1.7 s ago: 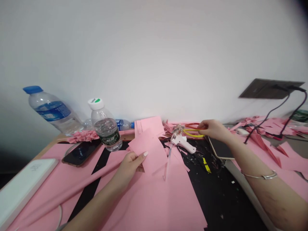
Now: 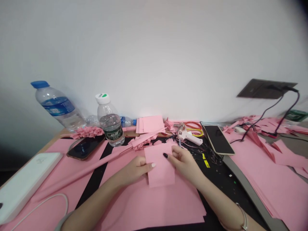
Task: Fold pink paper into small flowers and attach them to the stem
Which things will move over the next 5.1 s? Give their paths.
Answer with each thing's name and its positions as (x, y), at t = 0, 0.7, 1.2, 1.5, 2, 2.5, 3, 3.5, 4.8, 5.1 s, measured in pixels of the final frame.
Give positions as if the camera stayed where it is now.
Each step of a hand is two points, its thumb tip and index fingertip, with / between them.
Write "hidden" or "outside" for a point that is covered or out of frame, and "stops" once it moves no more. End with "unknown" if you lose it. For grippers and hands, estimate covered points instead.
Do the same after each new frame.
small pink paper sheet: (160, 166) (163, 167) (159, 171) (160, 172) (157, 167) (157, 161) (165, 170) (167, 164) (166, 157) (165, 158)
left hand: (159, 165)/(159, 173) (161, 165)/(157, 178) (160, 161)/(159, 168) (160, 162)/(163, 166) (157, 159)/(160, 164) (155, 156)/(158, 167) (162, 162)/(166, 167) (162, 162)/(165, 156) (155, 155)/(155, 145) (155, 153)/(154, 145)
right hand: (168, 153)/(171, 157) (176, 154)/(176, 160) (174, 157)/(171, 162) (174, 154)/(178, 166) (187, 146)/(185, 151) (194, 141)/(191, 144) (173, 158)/(170, 163) (173, 155)/(178, 160) (178, 149)/(177, 149) (176, 151)/(175, 143)

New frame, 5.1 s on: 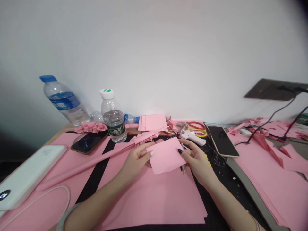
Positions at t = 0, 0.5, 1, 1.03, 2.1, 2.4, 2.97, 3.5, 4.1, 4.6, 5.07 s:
small pink paper sheet: (167, 156) (168, 163) (169, 161) (169, 161) (167, 162) (168, 163) (165, 174) (162, 170) (160, 157) (157, 158) (156, 158)
left hand: (157, 150)/(156, 142) (157, 152)/(158, 147) (157, 154)/(152, 148) (157, 154)/(152, 148) (154, 152)/(145, 157) (154, 153)/(152, 149) (160, 162)/(162, 167) (156, 156)/(152, 164) (154, 151)/(158, 151) (151, 148)/(159, 148) (160, 158)/(162, 152)
right hand: (179, 149)/(178, 141) (175, 153)/(173, 146) (177, 152)/(175, 144) (178, 152)/(175, 144) (178, 153)/(174, 148) (179, 153)/(174, 149) (175, 158)/(168, 153) (172, 159)/(173, 167) (179, 156)/(167, 150) (180, 162)/(163, 153) (179, 166)/(161, 156)

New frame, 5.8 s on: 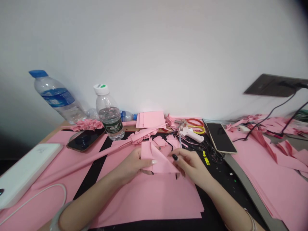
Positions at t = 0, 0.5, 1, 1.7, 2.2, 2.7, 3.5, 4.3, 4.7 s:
small pink paper sheet: (157, 159) (158, 163) (159, 164) (159, 165) (158, 164) (158, 164) (158, 158) stops
left hand: (158, 161)/(160, 153) (160, 165)/(163, 154) (160, 167)/(162, 159) (160, 167)/(163, 159) (159, 167)/(161, 159) (158, 166)/(161, 156) (160, 162)/(159, 158) (160, 157)/(154, 158) (161, 160)/(153, 162)
right hand: (172, 157)/(170, 160) (165, 165)/(172, 170) (166, 166)/(175, 171) (169, 172)/(173, 172) (168, 170)/(173, 171) (167, 172)/(173, 172) (167, 165)/(167, 168) (169, 165)/(163, 152) (169, 166)/(162, 152)

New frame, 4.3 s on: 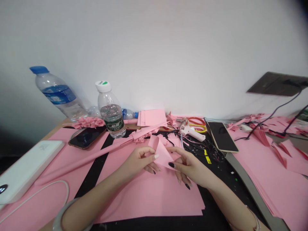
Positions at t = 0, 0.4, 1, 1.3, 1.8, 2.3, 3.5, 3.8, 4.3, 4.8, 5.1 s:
small pink paper sheet: (161, 155) (161, 155) (161, 154) (161, 154) (161, 160) (163, 153) (165, 163) stops
left hand: (162, 155)/(155, 156) (162, 158)/(154, 161) (160, 157)/(151, 154) (158, 155)/(149, 151) (160, 162)/(152, 156) (166, 161)/(162, 165) (166, 168)/(162, 179) (165, 170)/(162, 181) (163, 170)/(159, 177) (158, 159)/(159, 147) (159, 162)/(165, 157)
right hand: (170, 164)/(164, 150) (170, 164)/(163, 150) (169, 162)/(164, 152) (171, 156)/(172, 162) (165, 169)/(177, 176) (164, 162)/(174, 168) (168, 158)/(178, 172) (173, 152)/(178, 169) (175, 151)/(179, 153) (172, 159)/(169, 154) (171, 159)/(167, 153)

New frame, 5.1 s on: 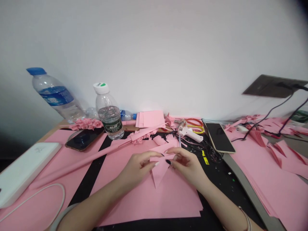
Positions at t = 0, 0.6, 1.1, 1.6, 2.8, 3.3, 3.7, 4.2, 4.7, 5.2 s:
small pink paper sheet: (161, 163) (162, 162) (164, 161) (163, 162) (160, 169) (160, 168) (160, 168) (159, 169) (161, 164) (161, 163)
left hand: (157, 163)/(163, 159) (158, 164)/(161, 158) (159, 163)/(161, 158) (157, 163)/(160, 159) (162, 165)/(164, 164) (160, 164)/(163, 165) (161, 165)/(163, 164) (163, 166)/(166, 160) (158, 158)/(146, 166) (159, 157)/(150, 162)
right hand: (169, 160)/(166, 154) (170, 162)/(166, 153) (171, 161)/(169, 156) (168, 161)/(165, 156) (167, 162)/(164, 166) (167, 163)/(166, 165) (168, 162)/(168, 165) (168, 160)/(167, 162) (174, 157)/(172, 157) (172, 157)/(171, 159)

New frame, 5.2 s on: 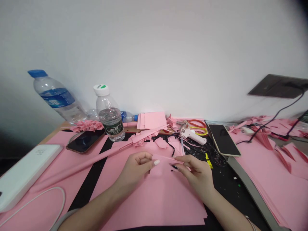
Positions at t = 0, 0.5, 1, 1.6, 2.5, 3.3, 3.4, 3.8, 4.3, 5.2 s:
small pink paper sheet: (163, 167) (162, 167) (163, 167) (162, 168) (159, 175) (160, 177) (160, 175) (161, 173) (160, 172) (159, 167)
left hand: (160, 161)/(151, 165) (163, 161)/(162, 165) (164, 164)/(164, 167) (160, 165)/(156, 155) (162, 169)/(162, 173) (161, 169)/(155, 175) (161, 168)/(155, 174) (159, 164)/(152, 170) (157, 162)/(152, 171) (153, 154)/(149, 162)
right hand: (175, 161)/(173, 163) (171, 163)/(170, 166) (171, 162)/(169, 165) (171, 163)/(171, 170) (167, 167)/(168, 174) (167, 168)/(172, 179) (168, 167)/(173, 178) (171, 165)/(176, 175) (169, 165)/(168, 170) (172, 159)/(171, 161)

